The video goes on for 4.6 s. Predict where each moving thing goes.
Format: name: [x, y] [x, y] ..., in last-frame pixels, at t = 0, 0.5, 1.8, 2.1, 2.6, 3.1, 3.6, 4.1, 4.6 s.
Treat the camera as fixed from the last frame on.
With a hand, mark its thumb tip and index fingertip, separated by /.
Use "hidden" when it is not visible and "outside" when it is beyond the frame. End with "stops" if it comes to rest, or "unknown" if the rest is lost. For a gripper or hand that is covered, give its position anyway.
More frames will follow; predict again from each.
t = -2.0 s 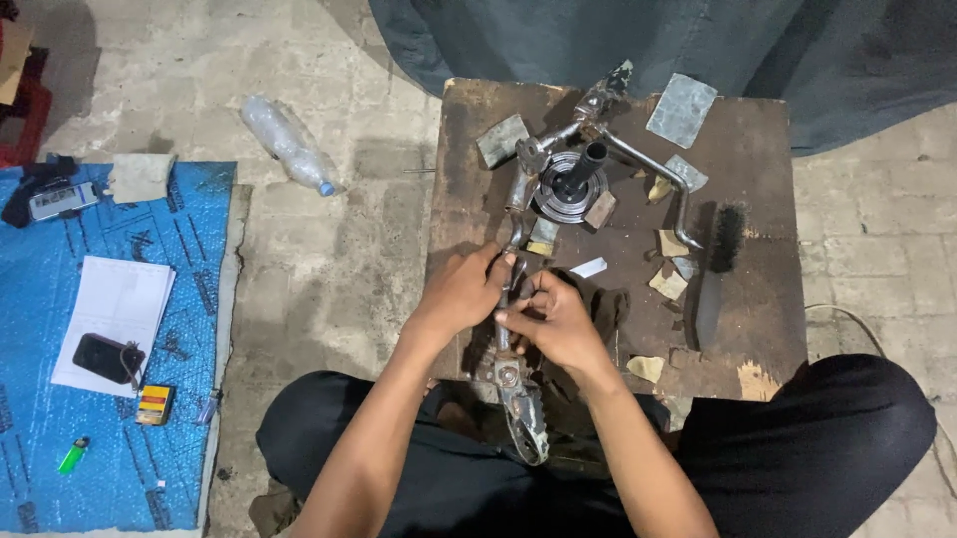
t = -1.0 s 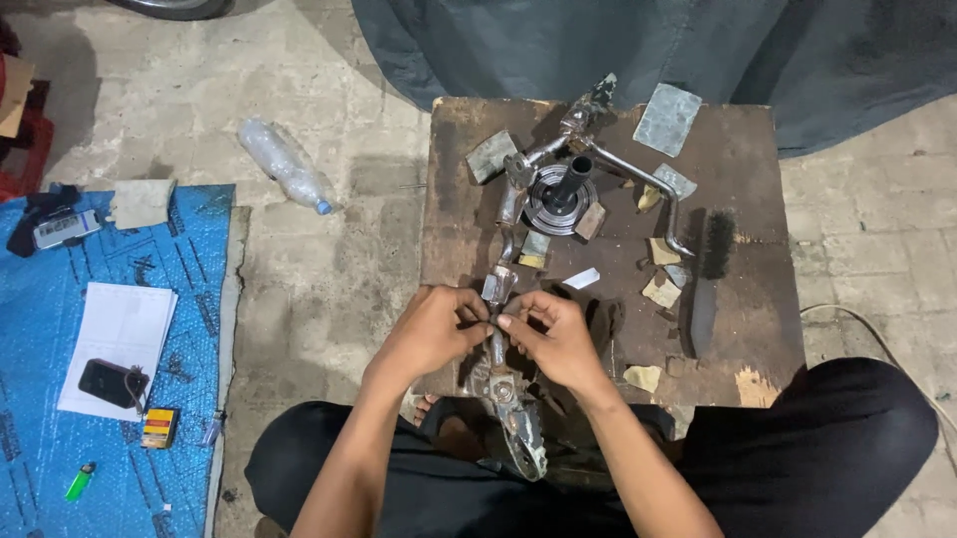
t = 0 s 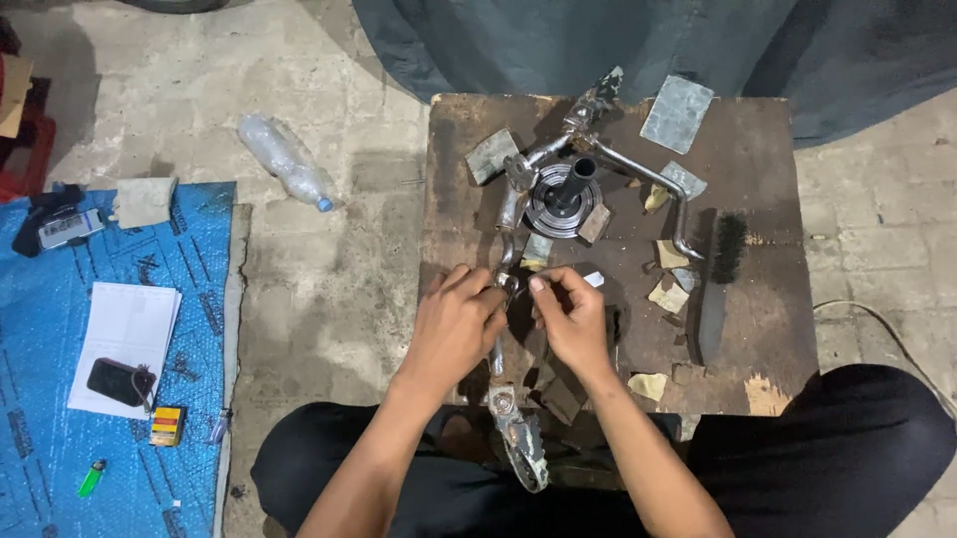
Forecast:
small dark piece of sandpaper: [519, 275] [516, 280] [519, 276] [519, 276] [520, 278] [514, 300] [509, 331] stops
left hand: [497, 304]/[499, 305] [499, 300]/[501, 304] [513, 289]/[499, 302] [508, 290]/[494, 305] [505, 290]/[500, 296] [487, 310]/[494, 308] [495, 343]/[498, 348] [499, 334]/[497, 272] [500, 342]/[498, 284]
right hand: [536, 282]/[533, 286] [527, 293]/[522, 281] [537, 282]/[524, 292] [534, 282]/[525, 302] [535, 283]/[523, 298] [531, 307]/[526, 293] [520, 340]/[519, 332] stops

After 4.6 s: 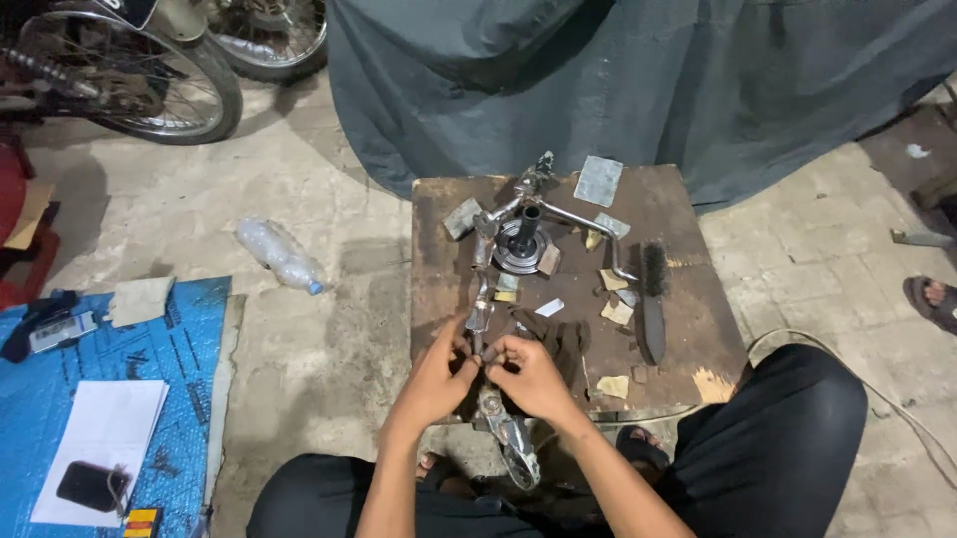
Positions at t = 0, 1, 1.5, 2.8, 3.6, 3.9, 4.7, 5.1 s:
small dark piece of sandpaper: [484, 354] [482, 367] [481, 374] [482, 364] [489, 375] [484, 361] [491, 375] [489, 375]
left hand: [473, 359]/[469, 317] [471, 366]/[468, 321] [474, 382]/[454, 312] [470, 375]/[456, 323] [471, 375]/[453, 324] [468, 367]/[455, 326] [464, 346]/[459, 327] [467, 334]/[464, 328]

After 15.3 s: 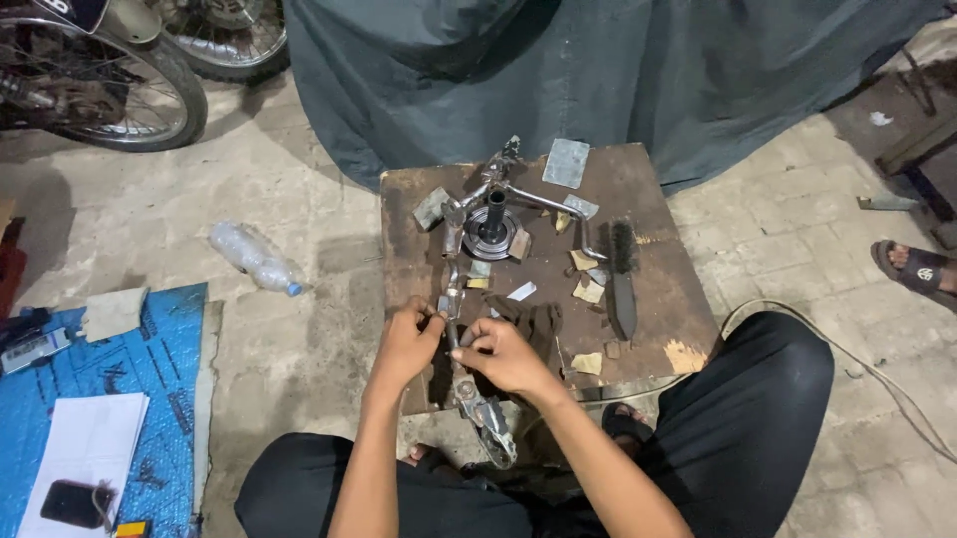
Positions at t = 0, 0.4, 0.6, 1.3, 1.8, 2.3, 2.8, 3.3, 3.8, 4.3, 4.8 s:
small dark piece of sandpaper: [461, 344] [461, 340] [465, 347] [463, 343] [464, 343] [456, 334] [461, 340] [460, 335] [461, 335] [456, 323] [460, 328]
right hand: [459, 357]/[464, 347] [458, 355]/[461, 346] [461, 362]/[459, 347] [463, 358]/[462, 345] [462, 357]/[467, 347] [458, 343]/[460, 341] [463, 353]/[462, 342] [464, 345]/[463, 341] [463, 342]/[466, 346] [458, 332]/[464, 346] [458, 332]/[459, 333]

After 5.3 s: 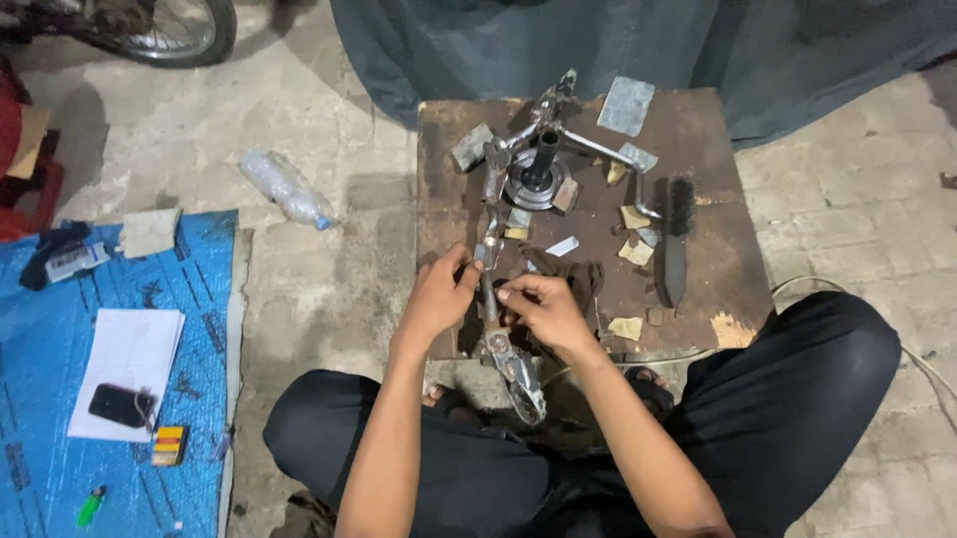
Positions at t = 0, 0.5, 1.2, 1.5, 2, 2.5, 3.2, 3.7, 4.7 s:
small dark piece of sandpaper: [501, 290] [499, 313] [499, 310] [506, 319] [512, 313] [516, 329] [503, 317] [507, 332] [496, 315]
left hand: [476, 262]/[478, 270] [479, 258]/[468, 266] [473, 263]/[475, 284] [479, 270]/[467, 303] [495, 267]/[465, 288] [498, 273]/[483, 257] [491, 242]/[478, 280] stops
right hand: [502, 296]/[501, 292] [494, 326]/[498, 320] [493, 325]/[496, 319] [500, 331]/[503, 322] [505, 325]/[512, 320] [510, 345]/[512, 336] [501, 326]/[506, 327] [506, 343]/[508, 341] [494, 326]/[499, 322]

